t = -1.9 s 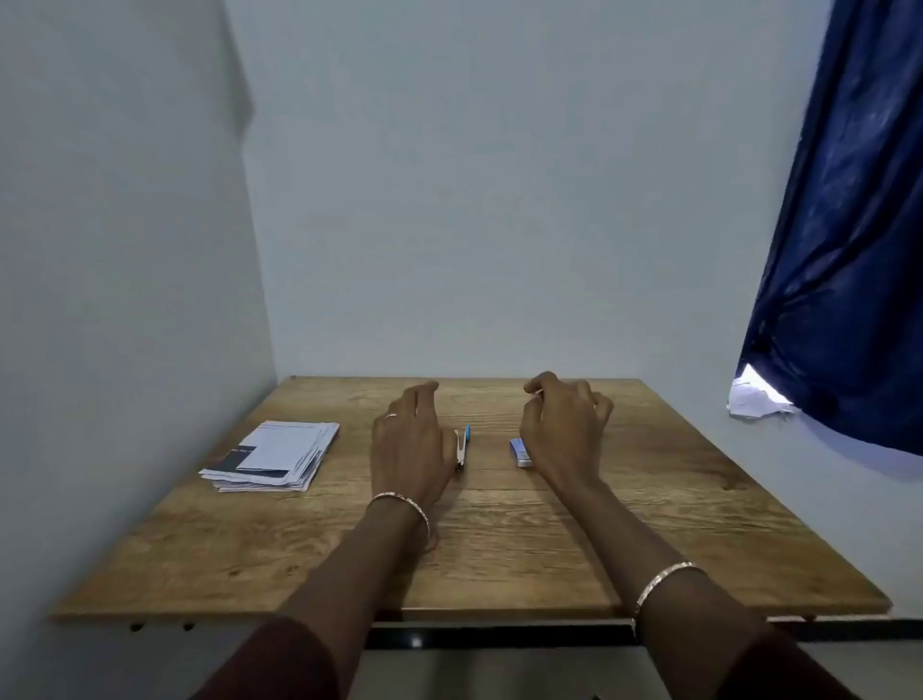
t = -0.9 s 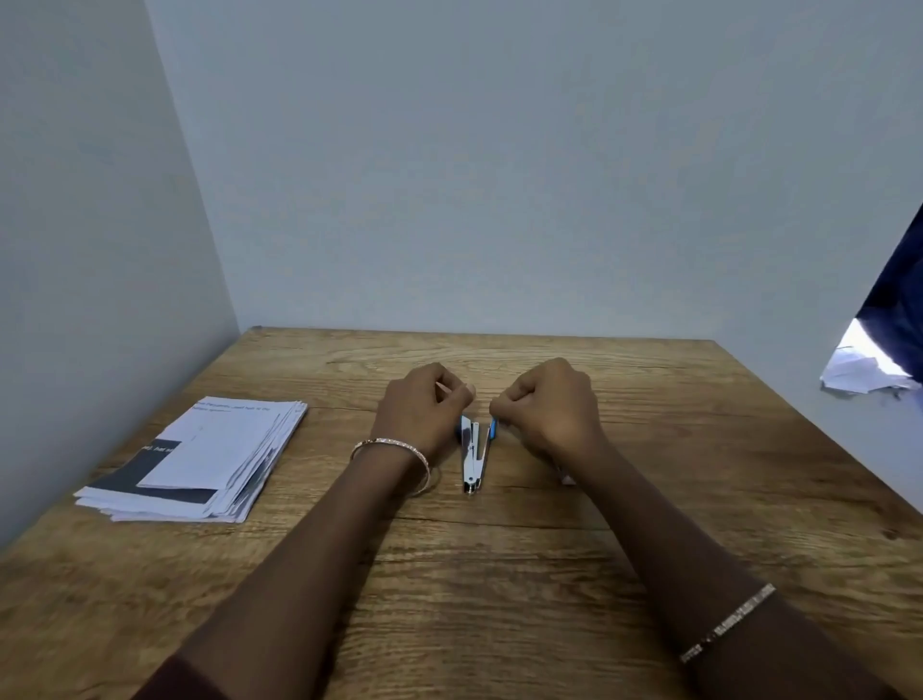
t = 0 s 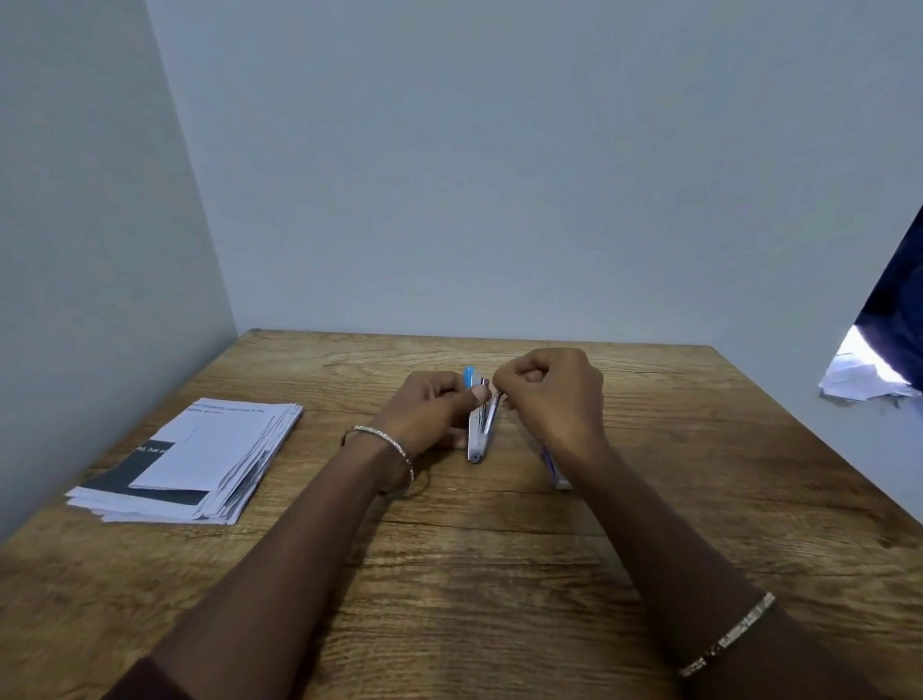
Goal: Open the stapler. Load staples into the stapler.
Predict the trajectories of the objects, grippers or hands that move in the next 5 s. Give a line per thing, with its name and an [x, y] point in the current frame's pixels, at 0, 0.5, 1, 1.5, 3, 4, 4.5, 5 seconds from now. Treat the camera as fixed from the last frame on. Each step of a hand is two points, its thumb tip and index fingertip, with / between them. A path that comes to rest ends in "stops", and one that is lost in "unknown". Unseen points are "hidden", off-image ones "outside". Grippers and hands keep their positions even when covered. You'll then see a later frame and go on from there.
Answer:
blue and silver stapler: [480, 419] [477, 398] [474, 396] [452, 364] [451, 433] [445, 430] [463, 421] [464, 422]
left hand: [483, 390]/[482, 407] [478, 379]/[485, 387] [459, 356]/[466, 363] [384, 319]/[420, 330] [454, 372]/[472, 396] [449, 367]/[475, 397] [468, 355]/[486, 381] [466, 358]/[492, 372]
right hand: [500, 373]/[498, 376] [486, 365]/[482, 366] [506, 364]/[496, 368] [511, 365]/[512, 354] [491, 399]/[456, 360] [451, 377]/[466, 386] [471, 398]/[488, 380] [470, 393]/[478, 371]

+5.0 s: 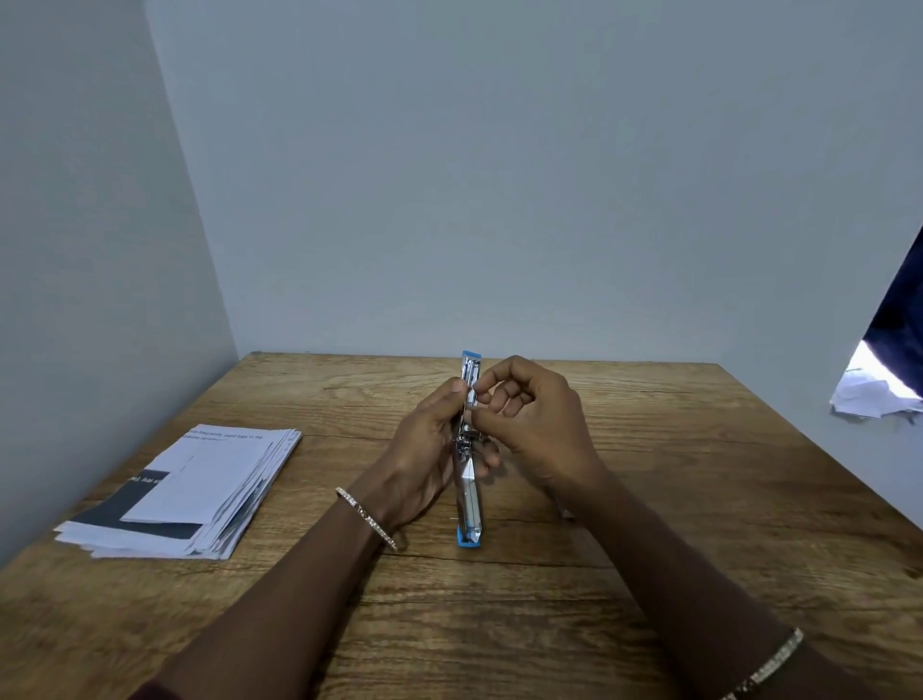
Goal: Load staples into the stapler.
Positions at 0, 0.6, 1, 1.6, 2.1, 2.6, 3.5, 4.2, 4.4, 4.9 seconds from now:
blue and silver stapler: [466, 449] [457, 465] [455, 464] [455, 461] [453, 462] stops
small blue staple box: [565, 511] [565, 511] [565, 511] [565, 511] [565, 511] [565, 511] [565, 511] [536, 425] [507, 406] [492, 407]
left hand: [468, 381]/[494, 396] [472, 398]/[504, 413] [473, 398]/[507, 414] [468, 395]/[507, 413] [468, 395]/[507, 411] [462, 393]/[501, 413] [478, 421]/[482, 411] [492, 418]/[482, 411] [496, 407]/[489, 404] [481, 394]/[472, 401]
right hand: [472, 417]/[481, 395] [469, 423]/[477, 416] [474, 424]/[481, 416] [470, 419]/[474, 415] [470, 407]/[470, 415] [478, 398]/[477, 403] [551, 426]/[548, 422] [524, 454]/[520, 399] [500, 434]/[500, 377] [489, 446]/[485, 388]

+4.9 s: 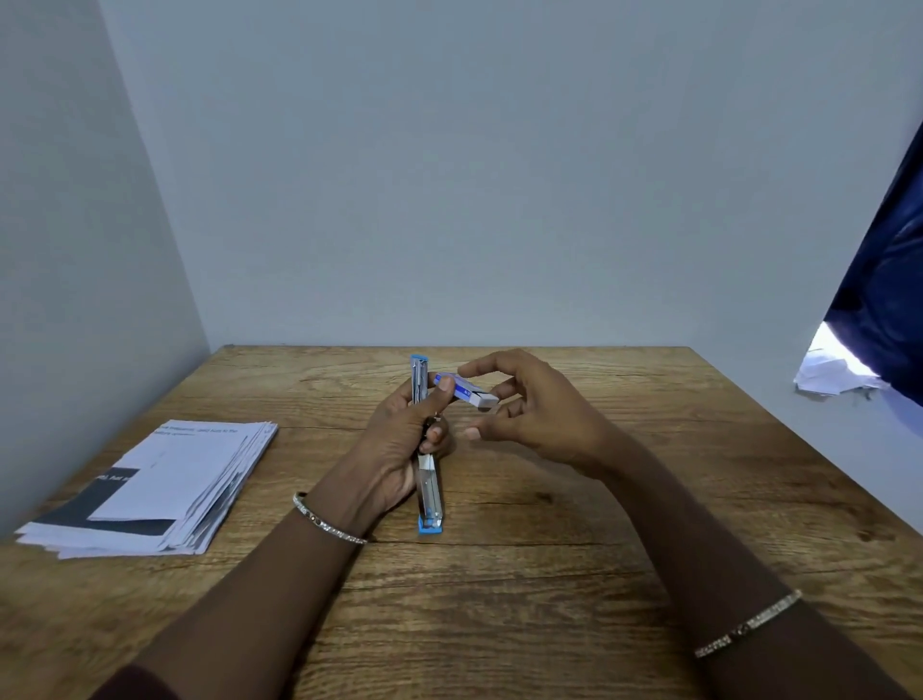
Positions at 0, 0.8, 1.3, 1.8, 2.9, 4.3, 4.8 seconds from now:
small blue staple box: [466, 391] [455, 375] [451, 378] [450, 375] [448, 388] [449, 397] [451, 398]
left hand: [458, 380]/[450, 388] [441, 380]/[431, 373] [438, 382]/[428, 375] [438, 375]/[431, 368] [434, 377]/[430, 382] [435, 386]/[432, 390] [440, 385]/[436, 392]
right hand: [467, 432]/[462, 375] [478, 418]/[489, 381] [488, 419]/[489, 403] [479, 418]/[486, 393] [472, 397]/[474, 397] [470, 432]/[461, 418] [467, 435]/[465, 418]

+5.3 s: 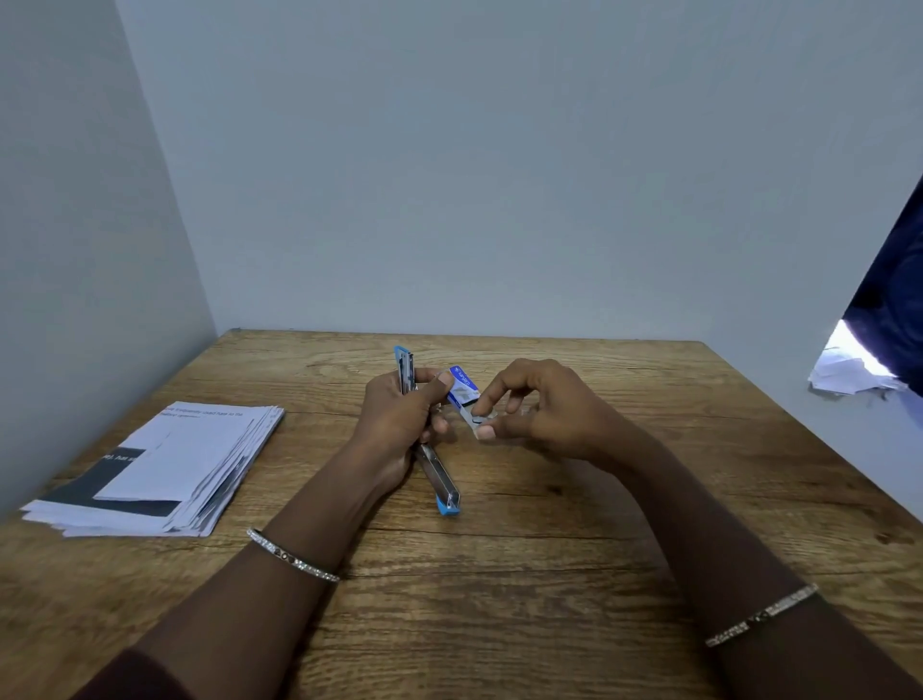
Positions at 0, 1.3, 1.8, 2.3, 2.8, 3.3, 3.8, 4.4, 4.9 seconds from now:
blue and silver stapler: [421, 437] [421, 436] [419, 434] [432, 440] [448, 455] [442, 451] [453, 456] [461, 455] [468, 457]
small blue staple box: [463, 390] [459, 385] [453, 374] [476, 384] [515, 414] [567, 449] stops
strip of staples: hidden hidden hidden hidden hidden hidden hidden [489, 376] [466, 395]
left hand: [450, 375]/[444, 381] [446, 372]/[441, 377] [443, 366]/[437, 363] [465, 373]/[461, 373] [500, 393]/[492, 390] [448, 367]/[482, 391] [453, 374]/[484, 386] [455, 377]/[489, 387] [453, 378]/[499, 391]
right hand: [477, 435]/[477, 414] [485, 393]/[478, 387] [482, 406]/[483, 390] [492, 406]/[493, 362] [526, 453]/[506, 398] [600, 470]/[571, 411] [505, 394]/[500, 380] [493, 382]/[493, 367] [470, 397]/[466, 385]

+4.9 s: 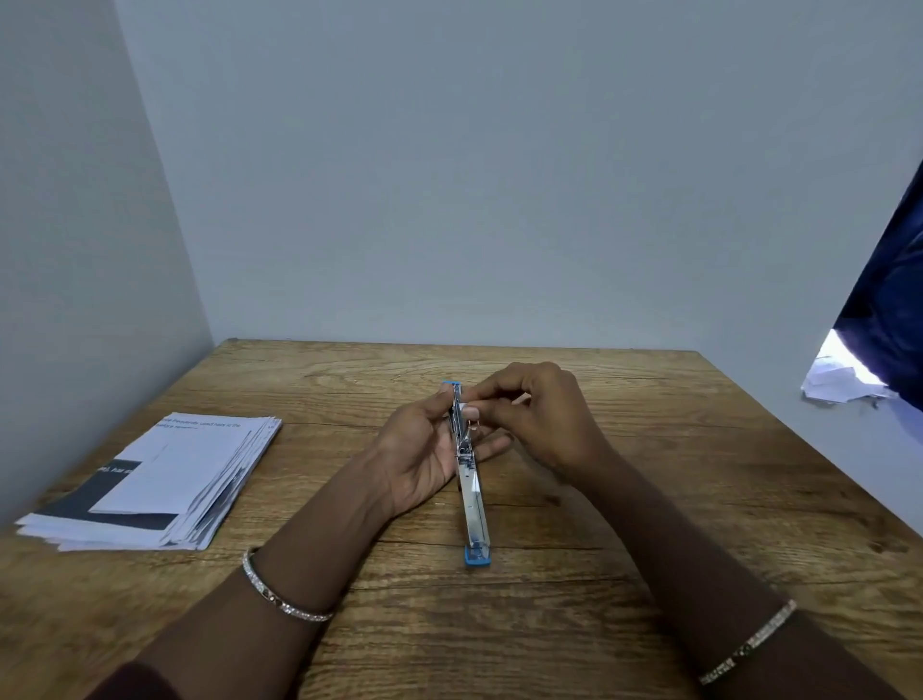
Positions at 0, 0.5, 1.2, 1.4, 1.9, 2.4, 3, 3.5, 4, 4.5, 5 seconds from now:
blue and silver stapler: [466, 468] [469, 470] [467, 467] [468, 470] [468, 476] [456, 473] [462, 472] [459, 471] [432, 433] [458, 391] [471, 390]
strip of staples: [464, 406] [462, 414] [464, 424] [462, 428] hidden hidden hidden hidden hidden hidden hidden
left hand: [451, 389]/[497, 402] [452, 394]/[487, 399] [453, 393]/[484, 391] [454, 395]/[482, 398] [469, 401]/[504, 407] [472, 401]/[497, 414] [457, 398]/[500, 405] [462, 396]/[487, 398] [411, 366]/[441, 358] [451, 368]/[476, 348] [481, 373]/[486, 353]
right hand: [469, 407]/[464, 395] [466, 418]/[462, 402] [503, 394]/[474, 389] [494, 414]/[465, 421] [503, 404]/[472, 415] [509, 397]/[472, 391] [465, 431]/[463, 414] [501, 390]/[481, 381] [447, 459]/[435, 430] [457, 403]/[481, 369] [468, 394]/[452, 403]

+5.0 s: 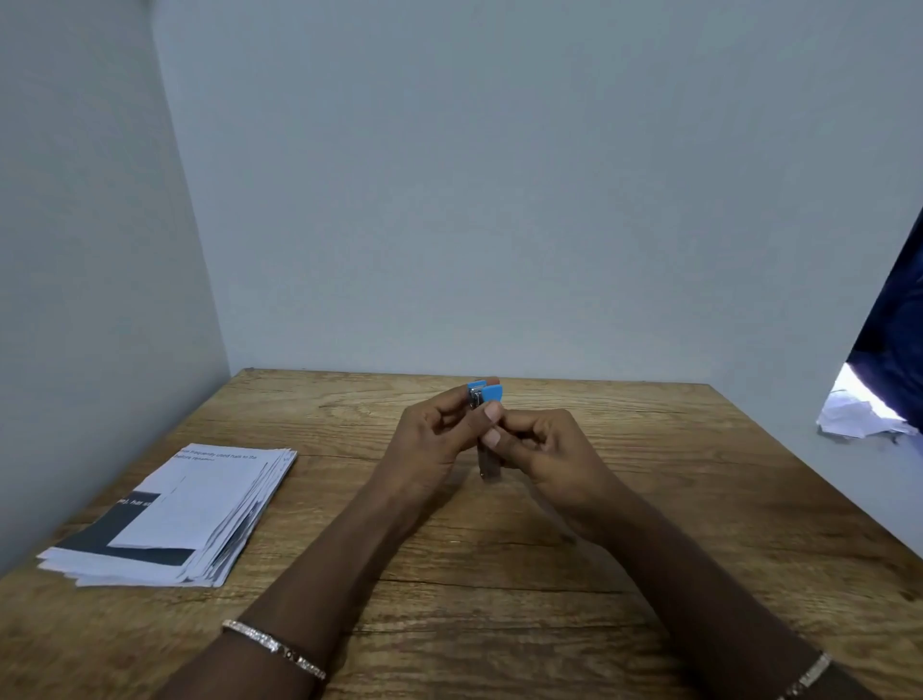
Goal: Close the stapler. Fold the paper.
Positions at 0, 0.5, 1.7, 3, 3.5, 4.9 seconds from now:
blue and silver stapler: [487, 427] [490, 428] hidden [506, 498] stops
small white paper sheet: [173, 514] hidden [131, 531] [456, 418] [474, 429] [481, 443]
left hand: [497, 409]/[501, 388] [482, 405]/[485, 389] [264, 468]/[261, 459] [435, 412]/[438, 433] [451, 421]/[445, 415] [463, 436]/[458, 416]
right hand: [484, 429]/[468, 439] [485, 428]/[470, 421] [395, 501]/[400, 476] [471, 406]/[497, 364] [486, 422]/[512, 396] [494, 437]/[495, 415]

